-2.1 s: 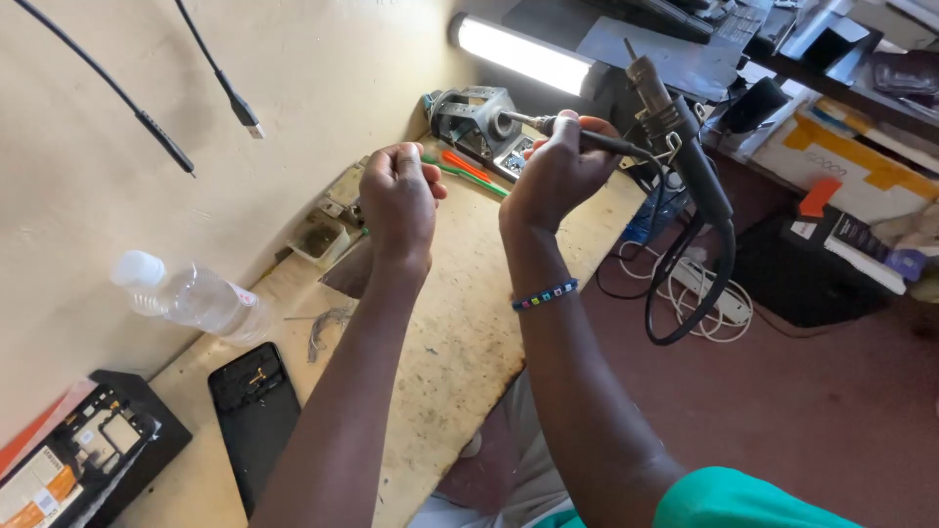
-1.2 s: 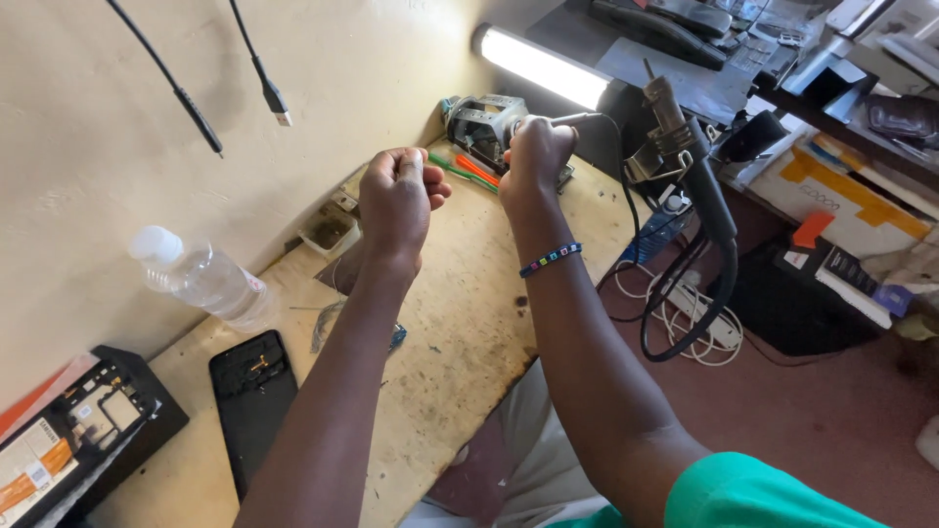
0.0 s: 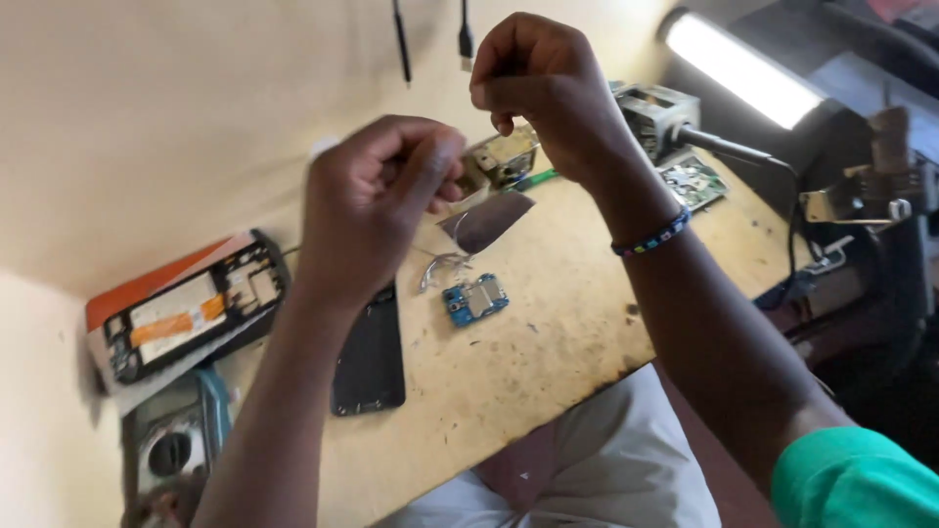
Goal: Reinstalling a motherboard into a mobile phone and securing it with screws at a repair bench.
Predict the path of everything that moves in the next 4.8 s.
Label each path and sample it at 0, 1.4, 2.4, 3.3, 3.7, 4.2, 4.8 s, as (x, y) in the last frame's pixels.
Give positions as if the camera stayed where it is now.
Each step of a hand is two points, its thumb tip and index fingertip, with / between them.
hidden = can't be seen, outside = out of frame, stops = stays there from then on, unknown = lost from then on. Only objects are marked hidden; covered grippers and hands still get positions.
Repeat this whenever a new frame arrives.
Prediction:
opened phone body with battery: (191, 311) (138, 342) (143, 252) (369, 254) (364, 258) (371, 256) (370, 253)
blue phone motherboard: (475, 299) (475, 299) (434, 308) (443, 101) (415, 105) (375, 182) (374, 197)
left hand: (450, 152)/(459, 155) (158, 378)/(169, 270) (224, 295)/(121, 205) (399, 240)/(395, 204) (374, 223)/(400, 210) (315, 215)/(405, 196) (315, 216)/(402, 196)
right hand: (478, 101)/(479, 81) (401, 207)/(387, 202) (449, 283)/(437, 276) (462, 106)/(464, 82) (430, 109)/(435, 84) (386, 171)/(382, 158) (381, 178)/(385, 170)

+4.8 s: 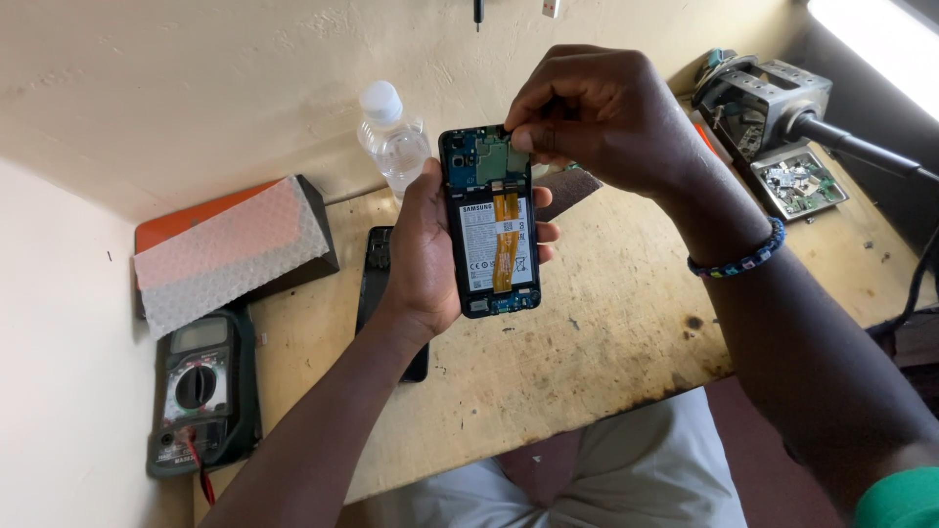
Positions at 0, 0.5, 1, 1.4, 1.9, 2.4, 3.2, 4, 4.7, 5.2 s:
opened phone body with battery: (490, 221) (491, 223) (486, 220) (484, 220) (486, 219) (482, 219) (488, 223) (474, 215) (467, 211) (465, 209)
blue phone motherboard: (484, 157) (485, 159) (478, 158) (479, 156) (479, 154) (473, 156) (486, 162) (467, 149) (459, 153) (458, 152)
left hand: (429, 166)/(523, 162) (432, 166)/(525, 165) (430, 165)/(524, 161) (458, 173)/(513, 161) (477, 179)/(506, 161) (473, 177)/(503, 161) (485, 181)/(508, 167) (463, 170)/(493, 152) (478, 191)/(483, 157) (485, 192)/(480, 163)
right hand: (509, 137)/(514, 129) (511, 132)/(516, 134) (501, 134)/(499, 125) (513, 167)/(488, 119) (506, 158)/(488, 130) (497, 160)/(483, 133) (508, 135)/(480, 134) (518, 160)/(480, 124) (515, 177)/(470, 135) (485, 178)/(467, 128)

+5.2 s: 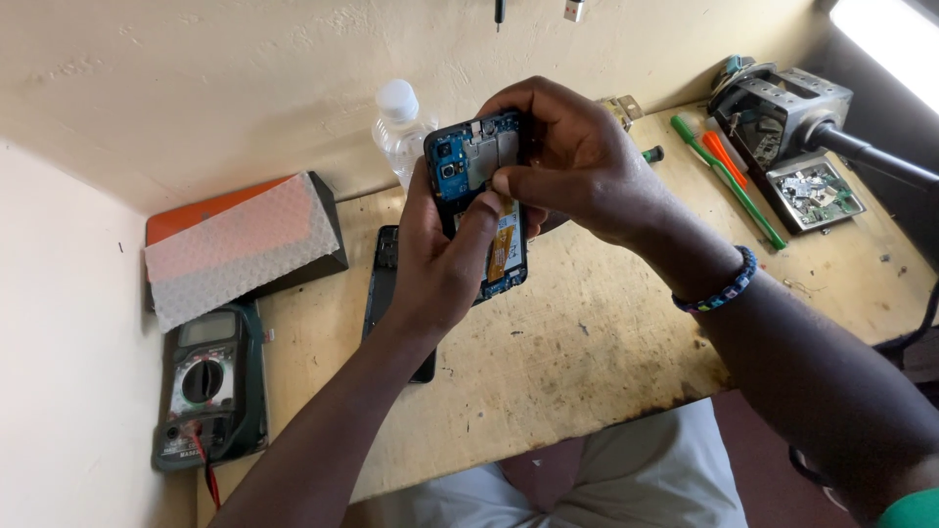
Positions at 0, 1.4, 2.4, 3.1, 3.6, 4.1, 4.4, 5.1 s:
left hand: (499, 193)/(495, 164) (466, 193)/(485, 167) (464, 177)/(486, 150) (501, 189)/(484, 152) (505, 198)/(493, 156) (508, 205)/(499, 160) (509, 206)/(500, 164) (504, 194)/(488, 152)
right hand: (499, 179)/(483, 128) (494, 177)/(490, 134) (511, 171)/(481, 128) (507, 183)/(477, 124) (503, 178)/(488, 132) (501, 182)/(493, 138) (504, 184)/(493, 140) (518, 183)/(479, 131)

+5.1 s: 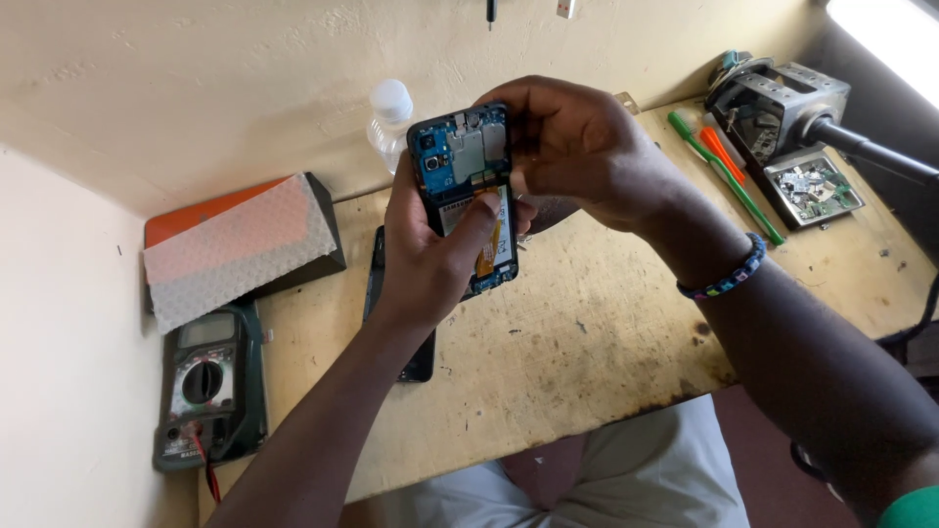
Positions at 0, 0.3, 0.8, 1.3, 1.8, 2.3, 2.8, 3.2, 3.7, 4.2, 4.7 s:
opened phone body with battery: (465, 204) (463, 203) (464, 203) (465, 204) (467, 205) (464, 205) (438, 188) (324, 140) (324, 152) stops
blue phone motherboard: (459, 148) (457, 148) (458, 148) (459, 150) (463, 151) (454, 145) (431, 122) (283, 61) (295, 77) stops
left hand: (497, 194)/(481, 152) (493, 196)/(475, 145) (495, 194)/(479, 144) (489, 189)/(478, 146) (490, 191)/(480, 153) (482, 183)/(480, 144) (430, 154)/(457, 123) (283, 100)/(317, 77) (296, 120)/(335, 86) (293, 116)/(334, 87) (287, 114)/(330, 85)
right hand: (511, 183)/(471, 131) (509, 184)/(468, 128) (498, 178)/(469, 130) (496, 175)/(471, 132) (496, 173)/(478, 140) (505, 179)/(462, 133) (509, 127)/(485, 95) (436, 245)/(439, 238) (426, 259)/(438, 236) (405, 295)/(398, 287) (418, 278)/(441, 241)

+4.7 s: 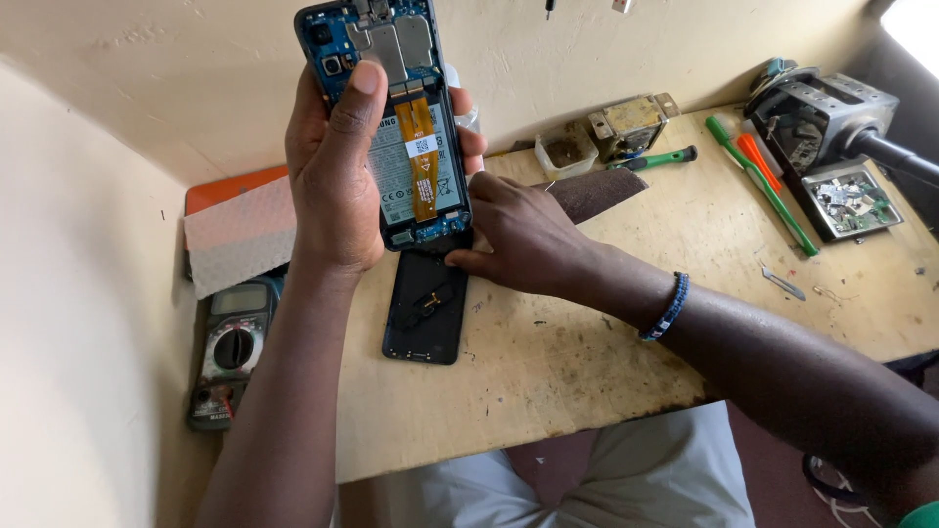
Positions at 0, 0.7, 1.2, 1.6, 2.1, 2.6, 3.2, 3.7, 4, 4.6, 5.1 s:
opened phone body with battery: (390, 120) (383, 119) (399, 122) (505, 186) (524, 200) (523, 202) (522, 200) (523, 200) (524, 209) (515, 200) (517, 199)
blue phone motherboard: (371, 43) (361, 42) (380, 41) (502, 119) (505, 128) (507, 135) (511, 133) (503, 133) (521, 144) stops
black plastic motherboard cover: (445, 246) (459, 234) (531, 166) (579, 75) (526, 129) (550, 119) (593, 154) (546, 133) (615, 333) (624, 343) (608, 267)
left hand: (368, 80)/(402, 58) (360, 78)/(395, 56) (377, 82)/(417, 56) (521, 153)/(533, 140) (550, 185)/(534, 140) (551, 185)/(541, 145) (549, 188)/(537, 144) (550, 179)/(544, 145) (547, 189)/(540, 150) (542, 185)/(540, 145) (545, 186)/(545, 142)
right hand: (449, 263)/(475, 228) (462, 218)/(463, 222) (556, 148)/(544, 149) (614, 62)/(601, 46) (563, 102)/(548, 93) (585, 92)/(579, 87) (614, 105)/(604, 117) (575, 104)/(572, 103) (558, 115)/(554, 112) (619, 352)/(592, 292) (608, 289)/(607, 251)

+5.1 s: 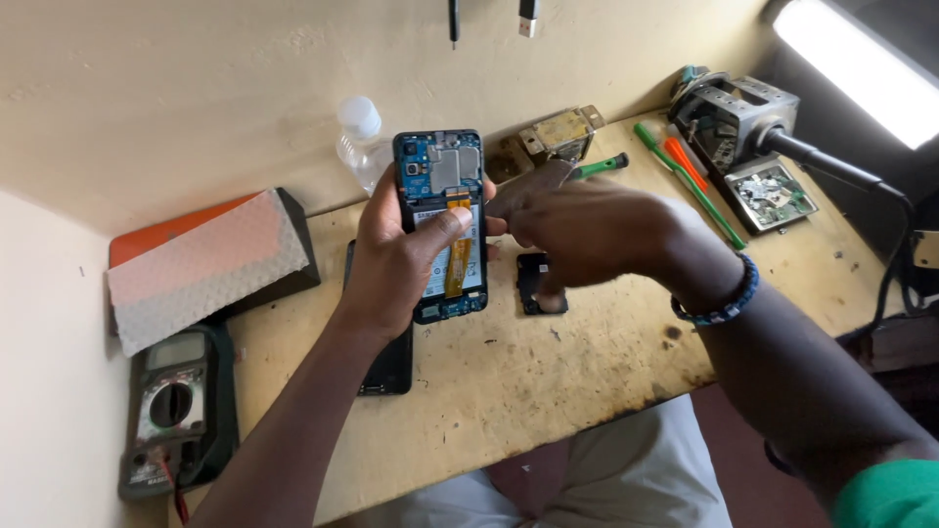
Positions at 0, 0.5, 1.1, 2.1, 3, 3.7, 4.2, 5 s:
blue phone motherboard: (439, 164) (430, 165) (424, 192) hidden hidden hidden hidden hidden
black plastic motherboard cover: (540, 283) (551, 250) (427, 154) (433, 169) (442, 169) (430, 163) stops
left hand: (466, 211)/(464, 167) (461, 212)/(457, 170) (468, 209)/(455, 168) (449, 196)/(461, 164) (450, 198)/(465, 162) (426, 187)/(455, 154) (420, 183)/(451, 154) (413, 196)/(451, 177)
right hand: (550, 301)/(547, 263) (568, 216)/(539, 226) (468, 132)/(458, 118) (469, 145)/(457, 132) (475, 165)/(469, 142) (477, 181)/(472, 151) (477, 180)/(467, 165) (480, 183)/(465, 166)

